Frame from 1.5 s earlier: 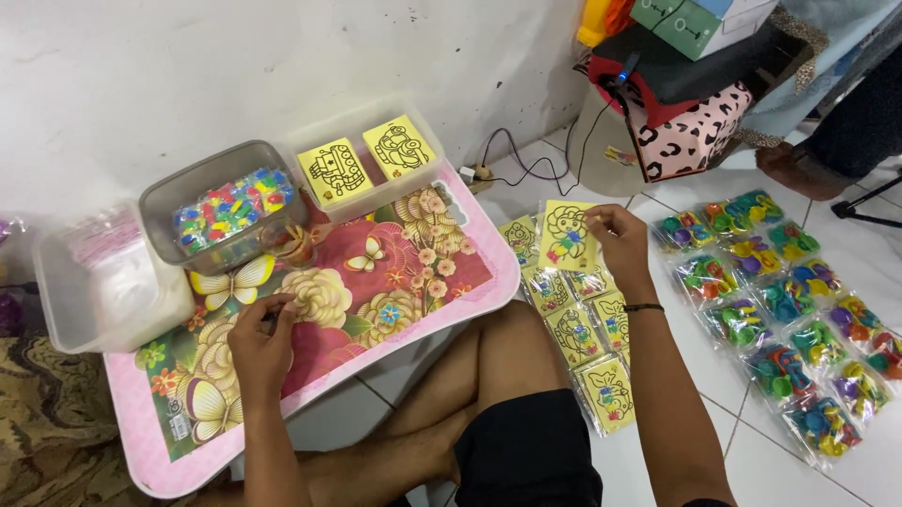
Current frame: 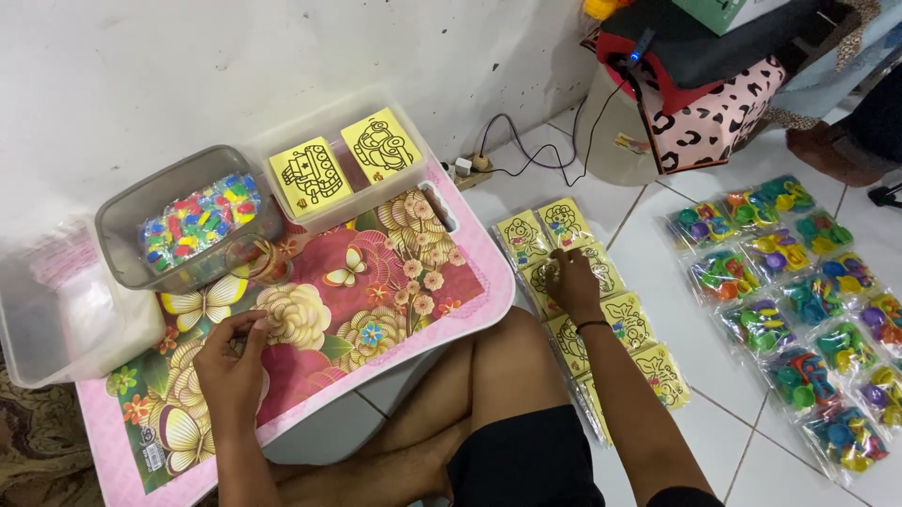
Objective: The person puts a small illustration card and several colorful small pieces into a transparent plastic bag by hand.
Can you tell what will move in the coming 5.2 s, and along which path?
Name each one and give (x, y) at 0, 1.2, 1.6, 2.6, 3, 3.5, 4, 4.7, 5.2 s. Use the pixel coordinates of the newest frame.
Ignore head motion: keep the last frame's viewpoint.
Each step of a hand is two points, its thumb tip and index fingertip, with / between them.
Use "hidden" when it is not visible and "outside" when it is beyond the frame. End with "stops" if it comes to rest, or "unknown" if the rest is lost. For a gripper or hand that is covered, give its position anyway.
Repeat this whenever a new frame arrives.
left hand: (263, 326)/(263, 314) (265, 325)/(265, 315) (266, 326)/(267, 314) (267, 326)/(266, 315) (265, 324)/(265, 312) (266, 323)/(266, 312) (275, 320)/(276, 311) (257, 319)/(258, 304) (33, 332)/(18, 323)
right hand: (550, 272)/(553, 256) (538, 293)/(533, 271) (539, 297)/(543, 266) (547, 303)/(538, 268) (554, 335)/(557, 324) (555, 339)/(563, 328) (461, 246)/(465, 236) (317, 276)/(338, 272) (320, 285)/(346, 282)

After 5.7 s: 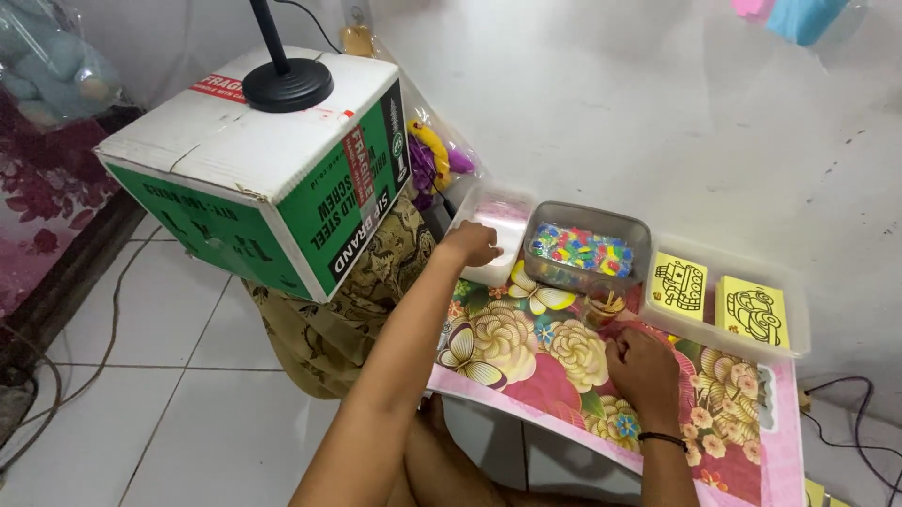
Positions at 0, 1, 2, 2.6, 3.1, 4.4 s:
transparent plastic bag: hidden (560, 194) (603, 347) (609, 336) (610, 336) (616, 340)
left hand: (499, 252)/(493, 247) (528, 226)/(536, 216) (574, 322)/(568, 298) (575, 333)/(575, 334) (579, 330)/(575, 339) (583, 331)/(570, 353)
right hand: (613, 341)/(622, 359) (625, 339)/(631, 361) (656, 340)/(650, 339) (655, 340)/(649, 337) (654, 339)/(650, 343) (667, 346)/(635, 349)

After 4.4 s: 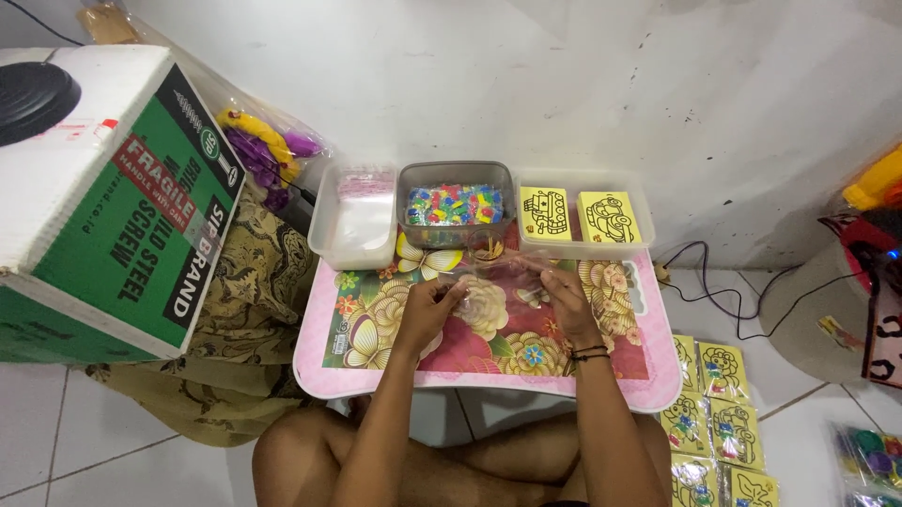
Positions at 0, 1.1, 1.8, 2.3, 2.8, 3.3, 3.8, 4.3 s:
right hand: (543, 272)/(519, 284) (541, 271)/(538, 303) (564, 259)/(541, 274) (560, 254)/(553, 252) (582, 250)/(579, 242) (589, 231)/(607, 224) (591, 224)/(597, 226) (616, 218)/(611, 197)

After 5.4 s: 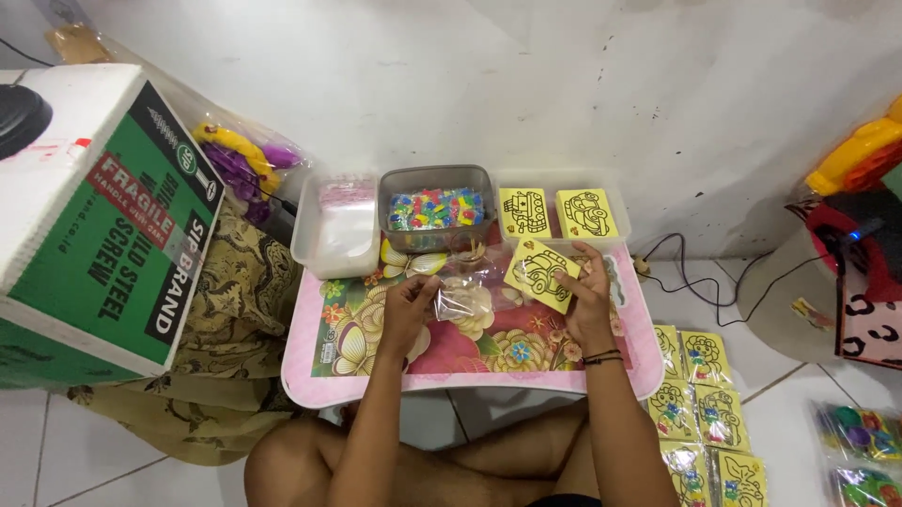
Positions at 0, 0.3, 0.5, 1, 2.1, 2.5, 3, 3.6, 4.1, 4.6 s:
yellow card with car drawing: (543, 275) (556, 271) (553, 272) (547, 277) (542, 282) (537, 283) (535, 286) (532, 287) (527, 288) (512, 291)
left hand: (438, 279)/(445, 290) (435, 279)/(442, 288) (437, 280)/(443, 289) (440, 282)/(448, 291) (445, 282)/(451, 292) (452, 289)/(457, 299) (454, 293)/(460, 296) (448, 288)/(458, 296) stops
right hand: (558, 275)/(577, 246) (574, 271)/(592, 248) (570, 271)/(588, 246) (564, 271)/(581, 246) (559, 275)/(578, 246) (554, 275)/(569, 249) (536, 282)/(558, 248) (537, 283)/(558, 249) (538, 285)/(557, 250) (536, 283)/(536, 273)

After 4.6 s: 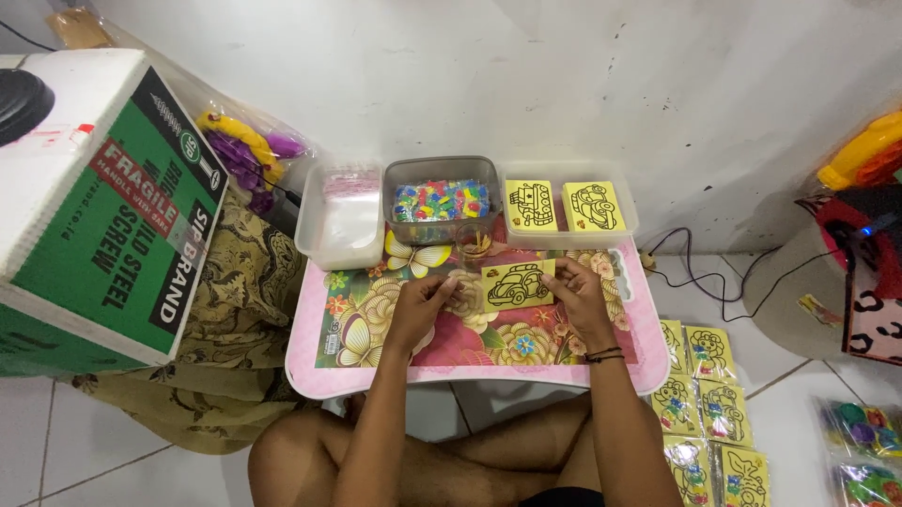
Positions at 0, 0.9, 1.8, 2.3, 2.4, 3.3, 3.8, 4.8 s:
transparent plastic bag: (500, 287) (499, 291) (491, 287) (485, 290) (484, 290) (477, 290) (469, 294) (473, 299)
yellow card with car drawing: (519, 284) (499, 291) (484, 287) (476, 289) (473, 290) (466, 291) (460, 293) (463, 299)
right hand: (542, 277)/(543, 267) (531, 284)/(535, 267) (526, 285)/(525, 267) (520, 289)/(516, 275) (520, 291)/(514, 277) (530, 278)/(525, 271) (527, 255)/(520, 237) (491, 259)/(479, 251)

